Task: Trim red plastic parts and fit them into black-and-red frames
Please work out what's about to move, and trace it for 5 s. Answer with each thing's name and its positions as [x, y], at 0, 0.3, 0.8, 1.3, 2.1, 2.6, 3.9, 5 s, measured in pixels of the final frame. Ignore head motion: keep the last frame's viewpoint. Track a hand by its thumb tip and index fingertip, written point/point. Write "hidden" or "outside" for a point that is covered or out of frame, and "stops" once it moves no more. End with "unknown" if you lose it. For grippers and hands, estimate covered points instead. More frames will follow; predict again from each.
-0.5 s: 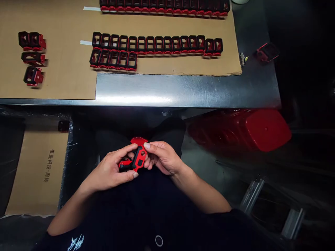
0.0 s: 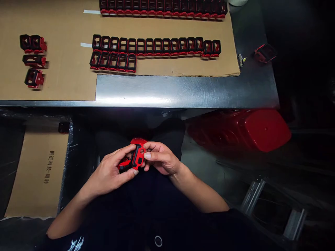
black-and-red plastic frame: [138, 158] [138, 155] [136, 152] [134, 152] [139, 157] [139, 159] [134, 166] [132, 169]
black-and-red plastic frame: [124, 165] [123, 163] [126, 158] [124, 160] [127, 165] [127, 166] [124, 171] [122, 173]
left hand: [135, 167]/[136, 146] [133, 164]/[133, 145] [138, 161]/[135, 141] [136, 162]/[131, 138] [131, 159]/[118, 162] [141, 169]/[125, 140] [139, 171]/[131, 150] [138, 175]/[127, 152]
right hand: [144, 154]/[140, 152] [139, 157]/[139, 153] [141, 159]/[135, 158] [145, 154]/[138, 152] [138, 164]/[134, 153] [145, 157]/[137, 154] [138, 162]/[132, 163] [135, 166]/[131, 164]

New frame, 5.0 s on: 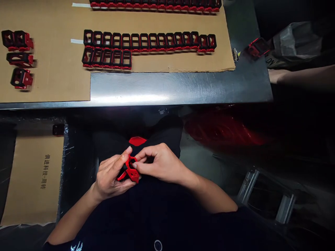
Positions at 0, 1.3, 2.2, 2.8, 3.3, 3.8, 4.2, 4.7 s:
black-and-red plastic frame: [132, 169] [128, 166] [132, 169] [72, 172] [51, 157] [48, 135] [49, 131] [49, 131]
black-and-red plastic frame: [122, 175] [117, 172] [122, 174] [72, 179] [63, 165] [86, 156] [103, 149] [124, 140]
left hand: [138, 175]/[126, 153] [137, 177]/[122, 147] [141, 176]/[129, 150] [60, 198]/[87, 150] [37, 161]/[65, 139] [40, 126]/[42, 128] unknown
right hand: [136, 166]/[131, 165] [138, 158]/[133, 153] [132, 156]/[131, 164] [132, 146]/[134, 152] [129, 147]/[134, 152] [131, 145]/[136, 149] [131, 146]/[135, 151] [120, 156]/[125, 147]

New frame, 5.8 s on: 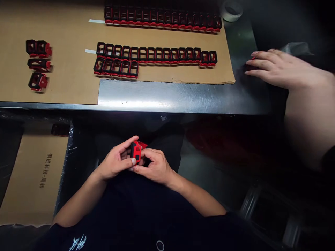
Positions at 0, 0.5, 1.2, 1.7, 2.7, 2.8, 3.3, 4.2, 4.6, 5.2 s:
black-and-red plastic frame: [137, 153] [135, 157] [133, 155] [135, 158] [140, 162] [140, 161] [140, 157] [134, 155] [132, 160] [136, 169]
left hand: [136, 159]/[138, 137] [134, 165]/[136, 140] [140, 168]/[129, 138] [140, 168]/[133, 143] [142, 170]/[130, 148] [144, 169]/[129, 143] [144, 167]/[126, 140] [132, 170]/[139, 146] [138, 172]/[130, 145] [141, 174]/[133, 157]
right hand: [129, 168]/[135, 162] [144, 156]/[137, 162] [134, 168]/[133, 166] [144, 161]/[139, 156] [144, 159]/[138, 160] [143, 156]/[138, 160] [143, 153]/[137, 156] [134, 164]/[133, 160] [137, 157]/[137, 153] [141, 163]/[139, 166]

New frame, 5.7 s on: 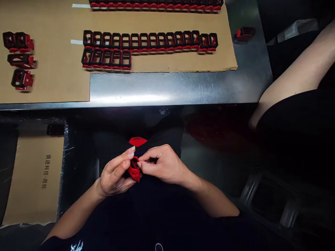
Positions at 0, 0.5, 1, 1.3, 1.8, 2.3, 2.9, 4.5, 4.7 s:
black-and-red plastic frame: [135, 169] [134, 171] [135, 174] [132, 173] [130, 171] [126, 168] [121, 160] hidden hidden
left hand: [139, 174]/[130, 163] [139, 176]/[130, 164] [140, 178]/[133, 168] [138, 177]/[128, 165] [138, 178]/[123, 159] [136, 178]/[122, 150] [134, 173]/[120, 143] unknown
right hand: [139, 164]/[135, 166] [139, 165]/[135, 168] [137, 168]/[137, 170] [136, 167]/[136, 170] [151, 146]/[149, 147] [137, 158]/[133, 160] [130, 170]/[129, 167] [166, 102]/[164, 102] [205, 51]/[206, 37]

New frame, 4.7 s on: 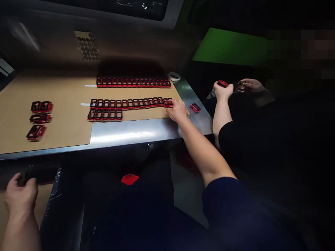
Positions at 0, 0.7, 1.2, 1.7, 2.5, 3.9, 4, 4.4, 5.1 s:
black-and-red plastic frame: [167, 103] [172, 103] [128, 161] [116, 183] [118, 199] [116, 199] [116, 199] [116, 200] [120, 199]
black-and-red plastic frame: [172, 103] [175, 106] [135, 160] [129, 187] [131, 188] [126, 185] [127, 186] [126, 187] [128, 188]
left hand: [47, 170]/[37, 162] [118, 175]/[119, 164] [135, 160]/[134, 157] [125, 181]/[128, 174] [130, 198]/[129, 184] [130, 201]/[122, 172] [131, 200]/[123, 171] [130, 202]/[122, 173] [129, 196]/[117, 182]
right hand: [168, 110]/[167, 103] [171, 109]/[171, 107] [134, 180]/[129, 175] [123, 208]/[123, 171] [125, 209]/[126, 174] [128, 200]/[129, 200] [129, 199]/[128, 200] [130, 200]/[128, 201] [127, 197]/[126, 184]

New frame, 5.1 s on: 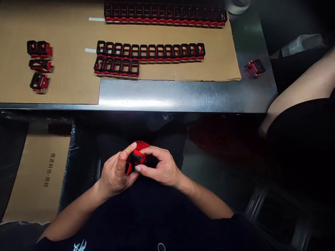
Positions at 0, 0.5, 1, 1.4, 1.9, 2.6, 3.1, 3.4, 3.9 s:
black-and-red plastic frame: [128, 168] [130, 172] [128, 165] [126, 165] [122, 169] [124, 179] stops
black-and-red plastic frame: [138, 159] [144, 162] [138, 159] [136, 157] [134, 163] [137, 167] stops
left hand: [138, 165]/[125, 154] [146, 173]/[127, 154] [139, 167]/[137, 141] [137, 166]/[131, 141] [139, 176]/[130, 152] [138, 172]/[136, 165] [139, 176]/[135, 165] stops
right hand: [136, 168]/[137, 154] [146, 165]/[136, 156] [139, 155]/[136, 153] [137, 165]/[136, 158] [143, 161]/[137, 155] [140, 163]/[137, 164] [143, 165]/[138, 167] [140, 163]/[139, 165] [141, 163]/[139, 166]

